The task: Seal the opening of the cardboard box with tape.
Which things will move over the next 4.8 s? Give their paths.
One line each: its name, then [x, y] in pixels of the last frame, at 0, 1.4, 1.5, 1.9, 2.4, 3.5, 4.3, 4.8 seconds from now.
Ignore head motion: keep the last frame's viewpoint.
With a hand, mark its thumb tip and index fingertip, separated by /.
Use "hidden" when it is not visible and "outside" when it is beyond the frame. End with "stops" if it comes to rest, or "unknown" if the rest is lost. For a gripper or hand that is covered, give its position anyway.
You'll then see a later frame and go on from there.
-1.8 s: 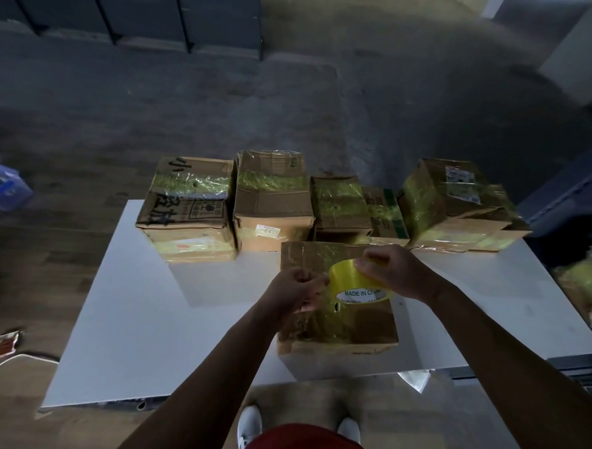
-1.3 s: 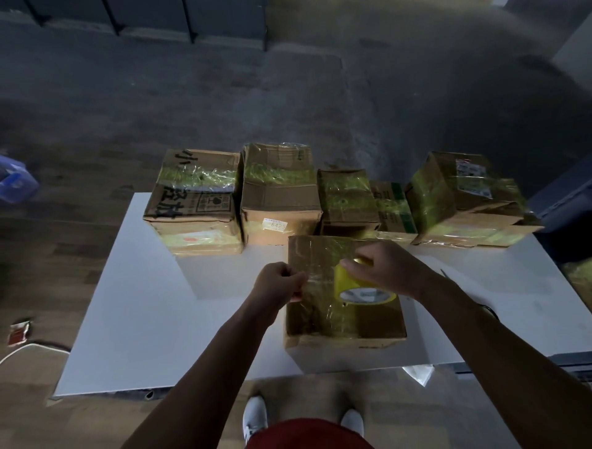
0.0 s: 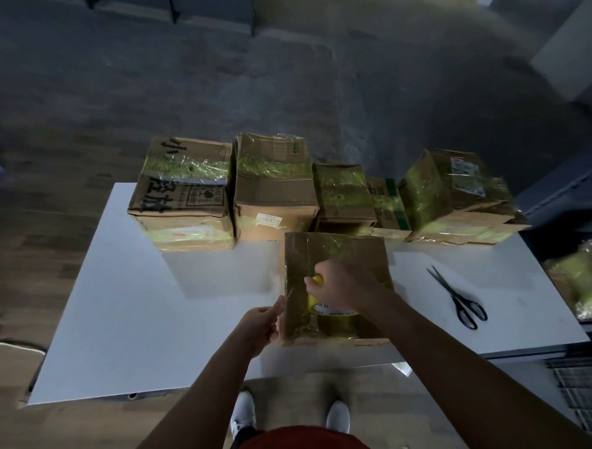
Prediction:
flat square cardboard box: [337, 287] [340, 288] [339, 289] [339, 288] [335, 290] [340, 278] [339, 266] [338, 260]
yellow tape roll: [331, 296] [399, 294] [404, 296] [425, 302] [417, 307] [422, 292] [411, 263] [385, 252]
left hand: [286, 297]/[287, 318] [369, 329]/[342, 282] [370, 331]/[341, 285] [374, 332]/[343, 283] [361, 339]/[358, 293] [407, 306]/[407, 294] [351, 318]/[351, 284] [380, 305]/[339, 230]
right hand: [305, 276]/[325, 287] [391, 278]/[402, 287] [388, 282]/[407, 289] [397, 281]/[415, 287] [392, 292]/[407, 298] [418, 264]/[431, 288] [397, 239]/[409, 255] [377, 224]/[378, 241]

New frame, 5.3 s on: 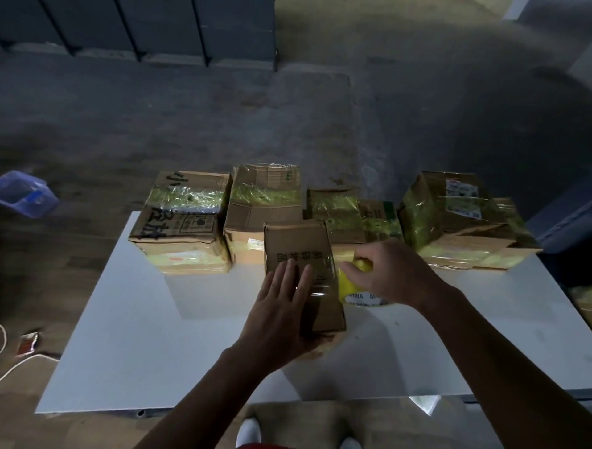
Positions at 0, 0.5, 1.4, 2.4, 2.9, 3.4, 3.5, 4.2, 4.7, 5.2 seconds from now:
flat square cardboard box: [303, 287] [303, 284] [298, 288] [308, 297] [312, 298] stops
yellow tape roll: [364, 283] [372, 285] [358, 311] [296, 305] [343, 304] [349, 308] [370, 302] [394, 303] [388, 321] [388, 328]
left hand: [329, 338]/[308, 264] [337, 337]/[318, 262] [321, 333]/[348, 280] [273, 360]/[268, 300] [267, 370]/[265, 312] [302, 356]/[300, 303] [301, 359]/[299, 310] [340, 349]/[328, 289] [339, 340]/[332, 289] [361, 334]/[379, 312]
right hand: [340, 263]/[365, 276] [358, 266]/[369, 277] [341, 292]/[354, 300] [285, 288]/[289, 287] [322, 285]/[346, 296] [341, 287]/[357, 301] [350, 286]/[371, 298] [375, 289]/[398, 301] [370, 308]/[381, 316] [372, 310]/[387, 321]

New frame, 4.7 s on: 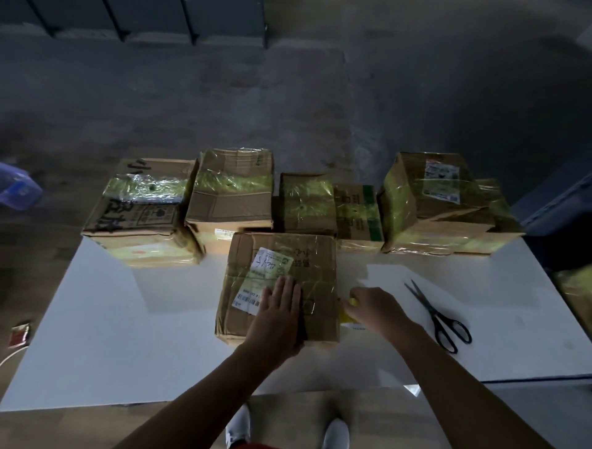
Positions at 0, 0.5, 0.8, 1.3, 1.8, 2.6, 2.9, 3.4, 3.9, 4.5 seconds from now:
flat square cardboard box: [278, 289] [280, 289] [277, 287] [281, 277] [265, 277] [249, 281] [249, 279] [256, 290] [259, 295] [266, 297]
yellow tape roll: [357, 312] [357, 319] [359, 317] [326, 268] [313, 275] [323, 298] [313, 297] [312, 296] [266, 302] [281, 307]
left hand: [305, 333]/[298, 280] [326, 327]/[346, 303] [325, 322]/[352, 303] [288, 332]/[288, 284] [267, 341]/[257, 274] [253, 351]/[242, 275] [275, 324]/[298, 276] [272, 344]/[279, 292] [235, 367]/[228, 316] [220, 363]/[214, 314]
right hand: [339, 299]/[351, 306] [341, 300]/[356, 312] [348, 289]/[365, 308] [326, 232]/[333, 255] [290, 245]/[316, 263] [303, 277]/[321, 290] [292, 285]/[305, 292] [308, 264]/[316, 281] [260, 285]/[271, 276] [259, 282]/[282, 296]

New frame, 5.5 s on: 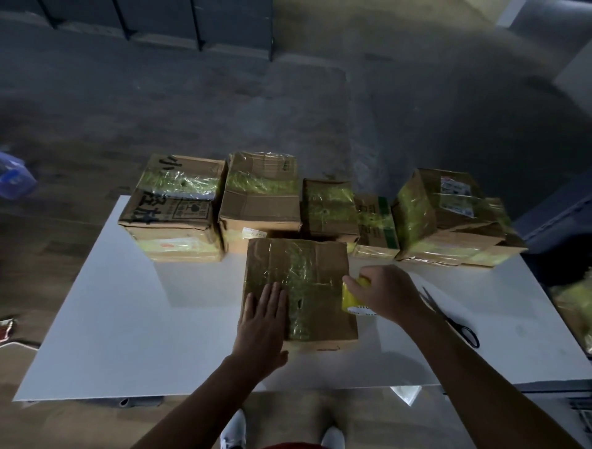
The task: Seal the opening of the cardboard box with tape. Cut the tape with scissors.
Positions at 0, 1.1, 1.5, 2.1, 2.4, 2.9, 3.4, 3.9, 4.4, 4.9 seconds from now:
flat square cardboard box: [299, 294] [297, 290] [297, 291] [295, 298] [298, 299] [309, 298] [336, 295] stops
yellow tape roll: [363, 296] [367, 319] [374, 328] [357, 362] [342, 379] [332, 391] [317, 381] stops
black-handled scissors: [452, 321] [452, 321] [452, 321] [452, 321] [452, 321] [452, 321] [452, 321] [448, 318] [440, 321] [426, 337]
left hand: [294, 348]/[286, 287] [320, 345]/[318, 285] [343, 336]/[362, 305] [324, 379]/[337, 347] [307, 381]/[330, 354] [308, 367]/[336, 332] [317, 346]/[346, 323] [419, 353]/[433, 337] [455, 354]/[464, 341] [443, 357]/[445, 344]
right hand: [344, 280]/[369, 295] [357, 308]/[362, 302] [365, 314]/[378, 324] [346, 333]/[354, 347] [360, 306]/[365, 317] [368, 309]/[374, 309] [399, 325]/[398, 334] [455, 333]/[453, 337] [461, 340]/[466, 334] [443, 365]/[450, 349]

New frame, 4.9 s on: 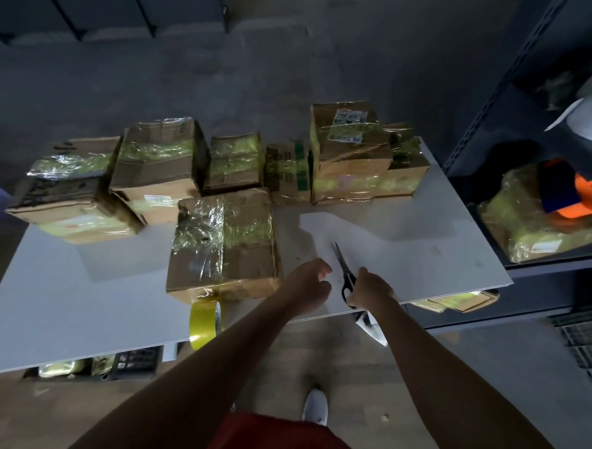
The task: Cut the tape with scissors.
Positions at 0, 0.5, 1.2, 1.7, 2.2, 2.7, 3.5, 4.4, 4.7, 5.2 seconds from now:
yellow tape roll: [204, 323] [204, 323] [203, 323] [207, 328] [210, 327] [210, 328] [214, 335] [336, 275] [333, 271] [330, 256]
black-handled scissors: [347, 273] [298, 263] [253, 299] [257, 297] [237, 294] [238, 294] [242, 297] [368, 268] [367, 259] [360, 253]
left hand: [320, 282]/[329, 271] [279, 282]/[292, 273] [204, 312]/[191, 294] [202, 326]/[201, 294] [206, 326]/[201, 294] [206, 327]/[200, 294] [208, 331]/[214, 322] [329, 261]/[308, 261] [333, 265]/[312, 272] [324, 254]/[321, 255]
right hand: [350, 295]/[361, 279] [284, 295]/[289, 272] [258, 312]/[247, 307] [247, 310]/[253, 305] [235, 300]/[241, 310] [238, 305]/[241, 306] [247, 310]/[241, 300] [366, 276]/[379, 278] [367, 269]/[381, 261] [351, 252]/[353, 240]

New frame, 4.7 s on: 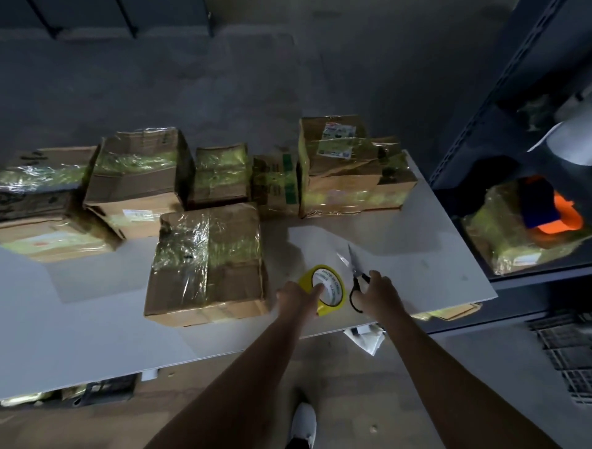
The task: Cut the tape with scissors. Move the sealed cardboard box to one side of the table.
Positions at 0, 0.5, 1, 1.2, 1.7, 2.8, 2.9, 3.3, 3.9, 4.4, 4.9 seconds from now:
flat square cardboard box: [208, 264] [208, 264] [206, 264] [210, 263] [206, 257] [231, 272] [233, 271] [232, 281] [213, 273] [197, 282] [204, 280]
yellow tape roll: [322, 289] [319, 274] [298, 276] stops
black-handled scissors: [356, 276] [349, 271] [331, 262] stops
left hand: [322, 283]/[301, 289] [313, 273]/[310, 273] [197, 301]/[198, 296] [199, 319]/[200, 293] [191, 302]/[191, 277] [189, 272]/[180, 267] [192, 268]/[182, 252] [178, 272]/[158, 257] [154, 245]/[169, 258] [126, 242]/[156, 260] [125, 236]/[165, 258]
right hand: [356, 286]/[370, 277] [341, 269]/[342, 256] [245, 260]/[241, 254] [244, 262]/[241, 252] [189, 291]/[196, 279] [198, 210]/[212, 205] [197, 207]/[209, 206] [186, 212]/[228, 201] [185, 215]/[195, 220] [191, 238]/[213, 237] [236, 232]/[242, 245]

